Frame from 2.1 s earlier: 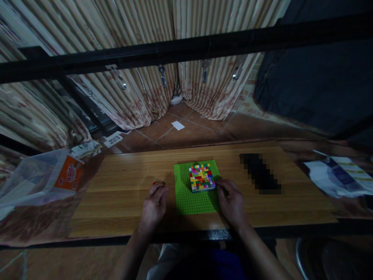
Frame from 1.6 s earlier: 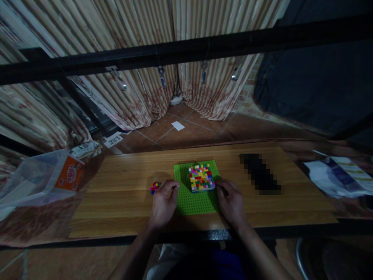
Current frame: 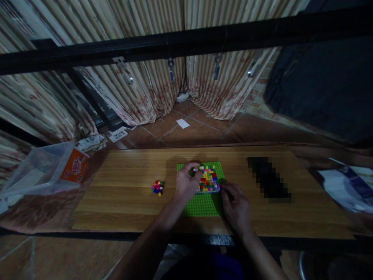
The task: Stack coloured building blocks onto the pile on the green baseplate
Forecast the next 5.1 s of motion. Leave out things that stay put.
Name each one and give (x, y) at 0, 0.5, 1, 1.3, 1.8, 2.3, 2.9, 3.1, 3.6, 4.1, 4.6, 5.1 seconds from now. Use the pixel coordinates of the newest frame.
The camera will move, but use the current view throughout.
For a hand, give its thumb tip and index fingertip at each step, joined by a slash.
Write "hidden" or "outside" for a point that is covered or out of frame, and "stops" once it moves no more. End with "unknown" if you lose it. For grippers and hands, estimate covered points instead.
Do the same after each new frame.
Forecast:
small pale pink block: hidden hidden hidden hidden hidden hidden hidden hidden (169, 190) (196, 176) (199, 171) (201, 168)
left hand: (198, 172)/(200, 166) (199, 172)/(200, 166) (196, 169)/(200, 165) (197, 171)/(202, 167) (197, 171)/(203, 168) (195, 169)/(197, 163) (155, 198)/(155, 196) (162, 196)/(160, 196) (167, 192)/(170, 188) (194, 178)/(197, 175) (198, 171)/(201, 170) (197, 171)/(200, 169)

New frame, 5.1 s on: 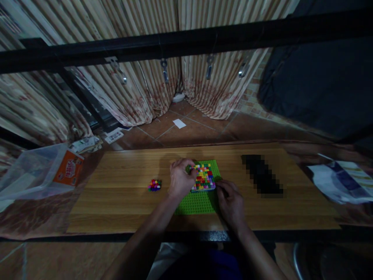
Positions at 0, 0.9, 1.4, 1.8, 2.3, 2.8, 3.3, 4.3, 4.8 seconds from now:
small red block: hidden hidden hidden hidden hidden hidden (153, 178) (199, 168) (199, 166)
left hand: (192, 170)/(196, 167) (195, 164)/(199, 167) (196, 164)/(200, 168) (196, 165)/(200, 165) (148, 180)/(155, 175) (152, 183)/(158, 183) (152, 177)/(158, 178) (199, 168)/(200, 170) (198, 167)/(201, 165)

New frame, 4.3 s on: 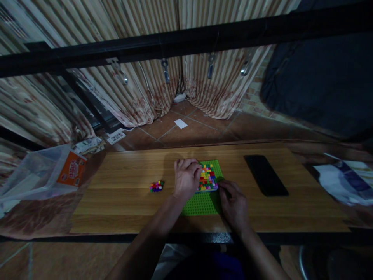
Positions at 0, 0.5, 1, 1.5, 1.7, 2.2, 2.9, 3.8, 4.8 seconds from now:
small dark green block: hidden hidden hidden hidden hidden hidden hidden (190, 183) (201, 176)
left hand: (201, 169)/(202, 170) (200, 168)/(203, 166) (202, 168)/(203, 167) (199, 168)/(202, 166) (186, 164)/(192, 164) (149, 190)/(153, 185) (153, 193)/(152, 189) (188, 184)/(191, 183) (200, 178)/(204, 181)

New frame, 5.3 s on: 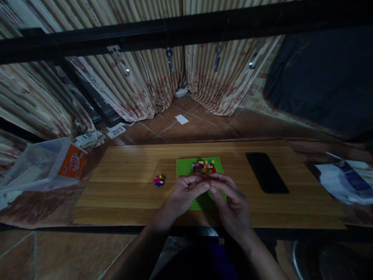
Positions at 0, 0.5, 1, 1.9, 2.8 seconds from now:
small dark green block: (209, 183) (208, 171) (202, 165) (202, 162) hidden
left hand: (211, 184)/(210, 191) (193, 176)/(194, 175) (194, 185)/(191, 173) (194, 187)/(194, 177) (163, 187)/(161, 176)
right hand: (212, 191)/(204, 184) (212, 172)/(209, 169) (204, 165)/(202, 165) (202, 162)/(202, 162) (222, 165)/(219, 164)

